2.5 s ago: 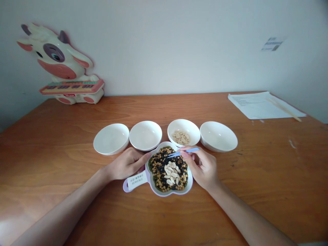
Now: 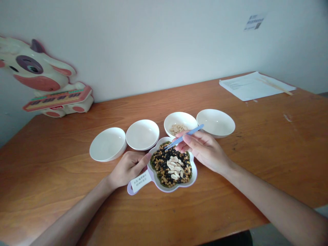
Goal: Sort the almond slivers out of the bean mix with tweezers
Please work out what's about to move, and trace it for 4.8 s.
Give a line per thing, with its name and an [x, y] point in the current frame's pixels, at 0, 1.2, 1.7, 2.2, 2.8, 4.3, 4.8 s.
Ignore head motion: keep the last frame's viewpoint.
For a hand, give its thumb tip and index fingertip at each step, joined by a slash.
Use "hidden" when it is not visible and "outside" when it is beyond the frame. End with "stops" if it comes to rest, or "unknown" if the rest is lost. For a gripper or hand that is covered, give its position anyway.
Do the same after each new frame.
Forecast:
blue plastic tweezers: [184, 137] [191, 143] [187, 142] [187, 144] [192, 157] [189, 157] [189, 157]
right hand: [184, 138]/[176, 137] [185, 145]/[181, 140] [181, 143]/[179, 141] [182, 144]/[177, 138] [188, 159]/[179, 157] [184, 162]/[176, 162] [186, 163]/[176, 164]

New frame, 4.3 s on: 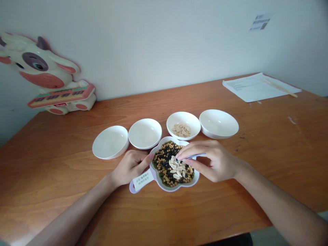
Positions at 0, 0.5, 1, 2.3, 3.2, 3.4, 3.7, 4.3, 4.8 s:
blue plastic tweezers: [193, 156] [193, 157] [189, 145] [184, 151] [180, 158] [179, 164] [179, 166] [179, 167] [183, 157]
right hand: [187, 162]/[180, 161] [189, 163]/[179, 163] [189, 150]/[180, 147] [182, 156]/[175, 153] [178, 162]/[171, 158] [179, 167]/[170, 163] [179, 166]/[170, 164] [181, 166]/[171, 164] [184, 156]/[174, 152]

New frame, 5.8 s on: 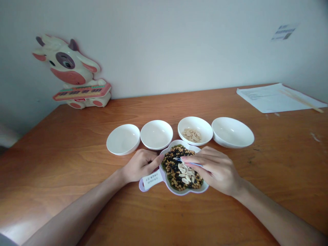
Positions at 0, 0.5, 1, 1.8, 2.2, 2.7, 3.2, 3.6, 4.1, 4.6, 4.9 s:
blue plastic tweezers: [189, 163] [226, 138] [228, 132] [208, 137] [211, 134] [212, 135] [203, 143] [198, 148] [195, 153] [214, 136] [227, 127]
pale almond sliver: [176, 159] [200, 133] hidden hidden hidden hidden hidden hidden hidden hidden hidden
pale almond sliver: hidden hidden hidden hidden hidden hidden hidden hidden [194, 167] [198, 148] [204, 135]
right hand: [190, 163]/[181, 160] [220, 140]/[215, 134] [223, 132]/[219, 128] [211, 133]/[205, 138] [209, 135]/[206, 135] [209, 138]/[200, 137] [202, 148]/[196, 144] [196, 153]/[192, 151] [195, 157]/[191, 157] [209, 141]/[206, 137] [222, 131]/[219, 126]

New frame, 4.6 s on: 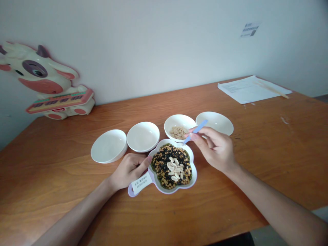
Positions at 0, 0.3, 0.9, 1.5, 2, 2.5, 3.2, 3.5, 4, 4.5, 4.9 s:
blue plastic tweezers: [195, 131] [206, 122] [193, 134] [183, 145] [183, 147] [181, 148] [180, 151] [182, 152] [183, 151] [183, 151] [197, 136]
pale almond sliver: [182, 145] [187, 132] hidden hidden hidden hidden hidden hidden hidden hidden hidden
pale almond sliver: hidden hidden hidden [171, 158] [171, 158] [171, 158] [171, 158] [171, 158] [171, 158] [171, 158] [176, 141]
right hand: [191, 137]/[188, 134] [202, 126]/[199, 122] [190, 139]/[187, 135] [181, 149]/[181, 147] [180, 152]/[179, 148] [179, 152]/[179, 151] [178, 155]/[177, 153] [179, 154]/[177, 154] [180, 153]/[177, 153] [181, 152]/[177, 150] [194, 137]/[192, 134]

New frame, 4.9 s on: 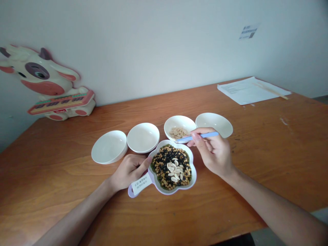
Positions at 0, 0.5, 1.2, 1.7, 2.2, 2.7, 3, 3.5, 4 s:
blue plastic tweezers: [197, 137] [203, 127] [188, 147] [185, 151] [207, 132] [208, 128] [208, 127] [204, 126] [186, 146]
pale almond sliver: [175, 141] [180, 129] hidden hidden hidden hidden hidden hidden hidden
pale almond sliver: hidden hidden [175, 159] [175, 158] [183, 138] [185, 132] [186, 131] hidden hidden
right hand: [194, 138]/[191, 135] [200, 126]/[198, 127] [181, 148]/[184, 148] [178, 153]/[180, 153] [199, 131]/[199, 132] [204, 124]/[203, 125] [202, 125]/[201, 125] [193, 130]/[196, 126] [180, 151]/[181, 151]

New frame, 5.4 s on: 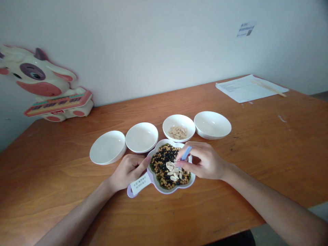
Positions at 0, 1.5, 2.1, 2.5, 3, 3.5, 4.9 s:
blue plastic tweezers: [184, 156] [208, 127] [205, 127] [202, 128] [200, 132] [183, 152] [184, 157]
pale almond sliver: [177, 167] [186, 135] [186, 131] hidden hidden hidden hidden
right hand: [176, 164]/[179, 162] [196, 130]/[196, 129] [195, 129]/[195, 126] [194, 130]/[191, 124] [190, 134]/[187, 128] [177, 158]/[176, 155] [177, 164]/[172, 163]

